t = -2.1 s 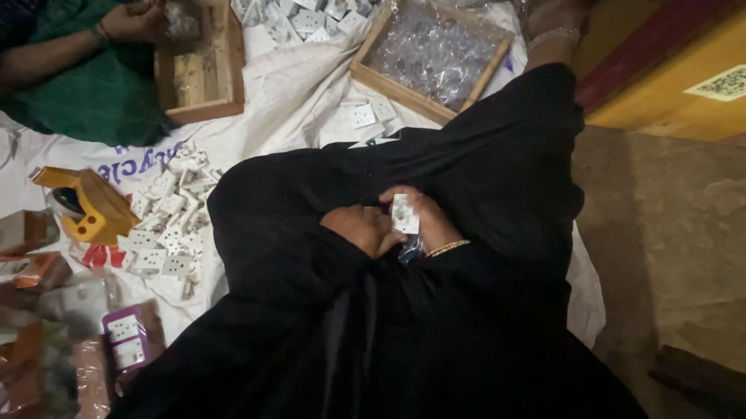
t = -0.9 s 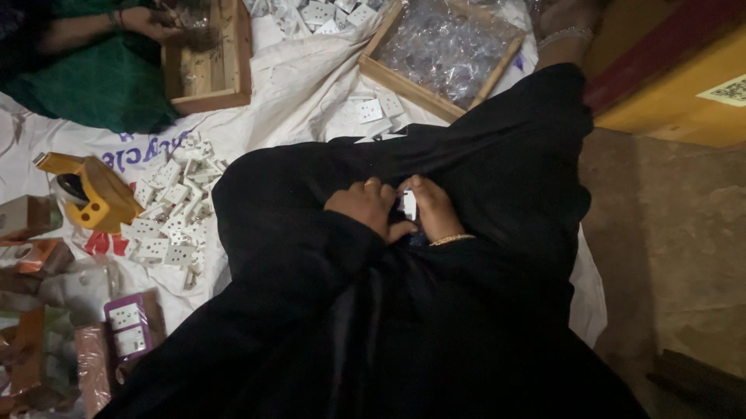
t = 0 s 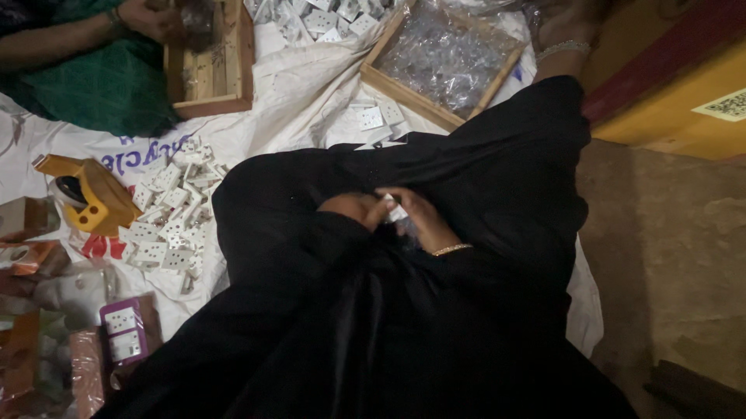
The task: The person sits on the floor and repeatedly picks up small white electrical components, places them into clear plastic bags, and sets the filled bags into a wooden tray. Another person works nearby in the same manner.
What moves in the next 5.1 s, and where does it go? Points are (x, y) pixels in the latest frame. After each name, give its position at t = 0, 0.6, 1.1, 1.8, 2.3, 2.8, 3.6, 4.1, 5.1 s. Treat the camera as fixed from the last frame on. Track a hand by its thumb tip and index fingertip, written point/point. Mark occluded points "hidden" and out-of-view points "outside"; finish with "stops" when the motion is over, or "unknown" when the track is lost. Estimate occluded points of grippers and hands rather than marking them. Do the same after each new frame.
white electrical socket: (394, 211) (375, 204) (371, 199) (379, 171) (364, 181) (350, 168) (355, 158) (357, 138) (341, 143)
bunch of clear plastic bags: (407, 237) (384, 227) (381, 224) (378, 204) (369, 209) (351, 193) (356, 182) (350, 165) (348, 164)
left hand: (396, 202)/(383, 217) (373, 202)/(362, 207) (366, 190)/(360, 218) (355, 194)/(343, 183) (350, 185)/(354, 178) (237, 103)/(224, 97) (332, 166)/(332, 167) (325, 146)/(327, 143) (330, 140)/(331, 138)
right hand: (409, 196)/(385, 196) (381, 194)/(368, 194) (383, 176)/(370, 201) (391, 152)/(368, 170) (371, 159)/(357, 180) (349, 156)/(342, 173) (366, 142)/(348, 155) (373, 123)/(349, 133) (343, 129)/(335, 131)

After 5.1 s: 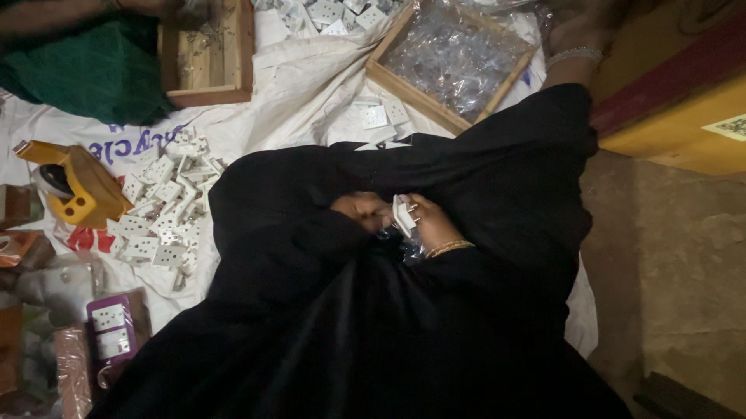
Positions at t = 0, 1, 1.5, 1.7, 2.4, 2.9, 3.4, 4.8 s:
white electrical socket: (403, 214) (388, 187) (394, 198) (368, 170) hidden hidden hidden hidden
white electrical socket: (372, 116) (372, 116) (372, 116) (372, 116) (372, 116) (372, 116) hidden (432, 203)
bunch of clear plastic bags: (411, 246) (402, 229) (395, 235) (393, 227) (429, 232) hidden hidden (442, 231)
left hand: (396, 222)/(398, 220) (380, 200)/(367, 199) (382, 206)/(388, 192) (357, 167)/(352, 160) (274, 128)/(266, 122) (368, 119)/(351, 98) (411, 145)/(415, 142) (331, 158)/(335, 140)
right hand: (407, 197)/(394, 195) (402, 195)/(388, 190) (391, 218)/(379, 192) (389, 219)/(379, 207) (426, 196)/(416, 198) (408, 210)/(409, 230) (400, 235)/(388, 218) (441, 191)/(426, 187)

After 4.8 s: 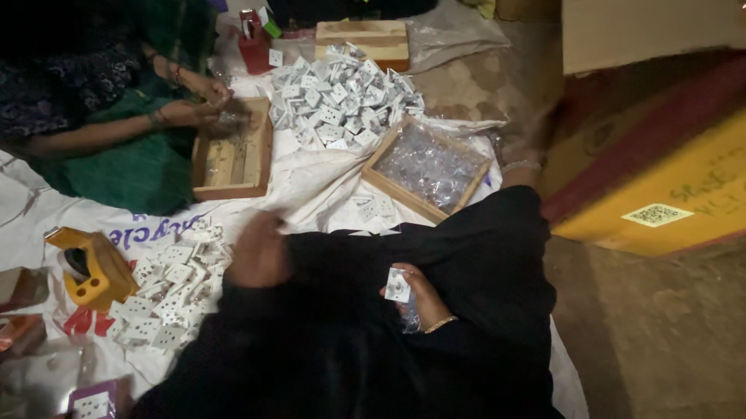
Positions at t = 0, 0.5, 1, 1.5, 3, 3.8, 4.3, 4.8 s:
white electrical socket: (399, 285) (403, 283) (418, 294) (419, 301) (415, 293) (409, 291) (406, 298) (404, 299)
bunch of clear plastic bags: (409, 315) (410, 314) (423, 328) (424, 332) (419, 321) (416, 320) (412, 327) (409, 327)
left hand: (268, 219)/(277, 201) (197, 225)/(204, 196) (396, 308)/(382, 291) (416, 325)/(387, 302) (413, 322)/(391, 293) (409, 307)/(391, 311) (400, 293)/(388, 311) (402, 305)/(389, 314)
right hand: (406, 268)/(389, 265) (412, 268)/(394, 262) (427, 278)/(406, 274) (423, 284)/(407, 287) (423, 272)/(401, 278) (410, 277)/(397, 281) (405, 290)/(388, 295) (409, 287)/(393, 316)

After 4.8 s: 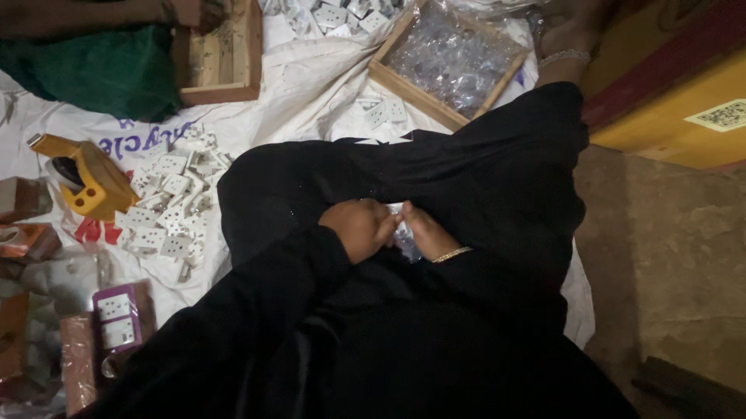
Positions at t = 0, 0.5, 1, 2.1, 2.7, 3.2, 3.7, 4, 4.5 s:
white electrical socket: (395, 213) (413, 199) (413, 205) (445, 179) (438, 177) (410, 197) stops
bunch of clear plastic bags: (406, 243) (411, 236) (412, 238) (441, 214) (430, 220) hidden hidden hidden (408, 216)
small thin metal tool: hidden hidden (384, 197) hidden hidden (402, 182) (401, 175) (399, 171) (392, 167)
left hand: (396, 220)/(382, 229) (396, 223)/(383, 224) (393, 215)/(376, 202) (427, 207)/(428, 205) (418, 214)/(421, 204) (408, 187)/(404, 179) (399, 181)/(400, 177) (402, 179)/(400, 176) (400, 175)/(406, 178)
right hand: (407, 200)/(389, 231) (418, 183)/(397, 196) (410, 192)/(398, 199) (449, 156)/(426, 169) (421, 170)/(414, 177) (392, 211)/(393, 190) (397, 207)/(395, 190) (398, 205)/(398, 186) (406, 207)/(399, 185)

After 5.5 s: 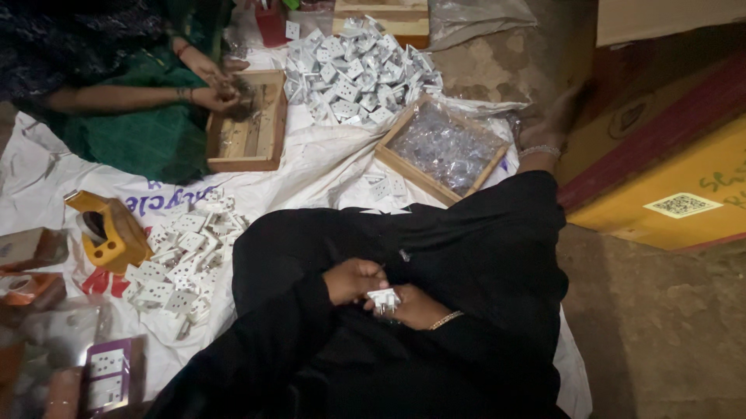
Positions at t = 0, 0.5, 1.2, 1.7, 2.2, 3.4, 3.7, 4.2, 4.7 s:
white electrical socket: (382, 299) (387, 304) (389, 321) (403, 289) (415, 285) hidden hidden hidden hidden
bunch of clear plastic bags: hidden hidden hidden (411, 318) (423, 314) (472, 310) (530, 261) hidden hidden
small thin metal tool: hidden hidden hidden hidden (398, 266) hidden hidden (455, 238) (460, 249)
left hand: (395, 281)/(393, 288) (393, 286)/(401, 289) (397, 296)/(399, 299) (397, 286)/(395, 282) (405, 278)/(395, 279) (386, 197)/(385, 194) (464, 218)/(458, 223) (466, 245)/(460, 249) (468, 258)/(457, 263)
right hand: (371, 310)/(361, 303) (373, 319)/(363, 287) (377, 332)/(365, 325) (397, 304)/(398, 264) (413, 298)/(407, 281) (469, 271)/(465, 283) (546, 162)/(577, 161) (577, 102)/(637, 75) (580, 95)/(639, 64)

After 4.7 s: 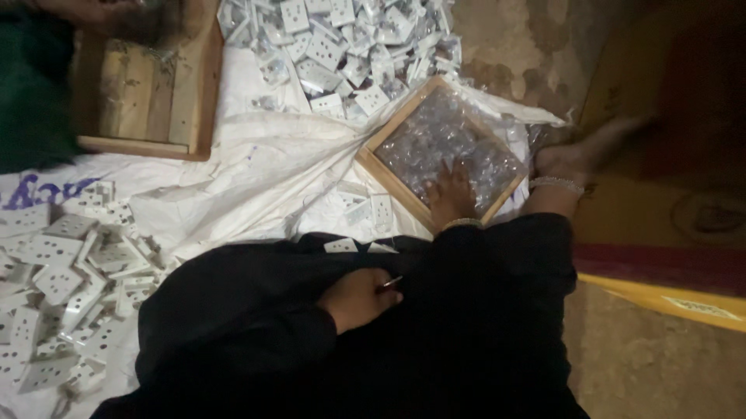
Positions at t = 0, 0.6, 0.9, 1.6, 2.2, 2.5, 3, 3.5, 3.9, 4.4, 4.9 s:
white electrical socket: (381, 213) (381, 213) (381, 213) (381, 213) (381, 213) (381, 213) (381, 213) (381, 213) (415, 237) (455, 266) (409, 303)
small thin metal tool: (390, 283) (392, 264) (398, 270) (402, 279) (405, 279) (404, 280) (402, 283) (407, 309) (404, 318) (397, 300) (389, 280)
left hand: (398, 300)/(385, 298) (402, 281)/(390, 276) (408, 290)/(396, 283) (413, 299)/(401, 289) (411, 297)/(400, 291) (409, 299)/(398, 292) (408, 302)/(398, 295) (408, 321)/(407, 315) (406, 342)/(400, 327) (412, 292)/(408, 294) (388, 291)/(385, 279)
right hand: (575, 113)/(658, 93) (645, 81)/(676, 94) (635, 75)/(648, 97) (643, 97)/(663, 96) (459, 180)/(458, 167) (444, 193)/(443, 173) (436, 188)/(439, 176) (404, 203)/(400, 190) (393, 212)/(386, 191) (467, 255)/(471, 244) (415, 276)/(408, 266)

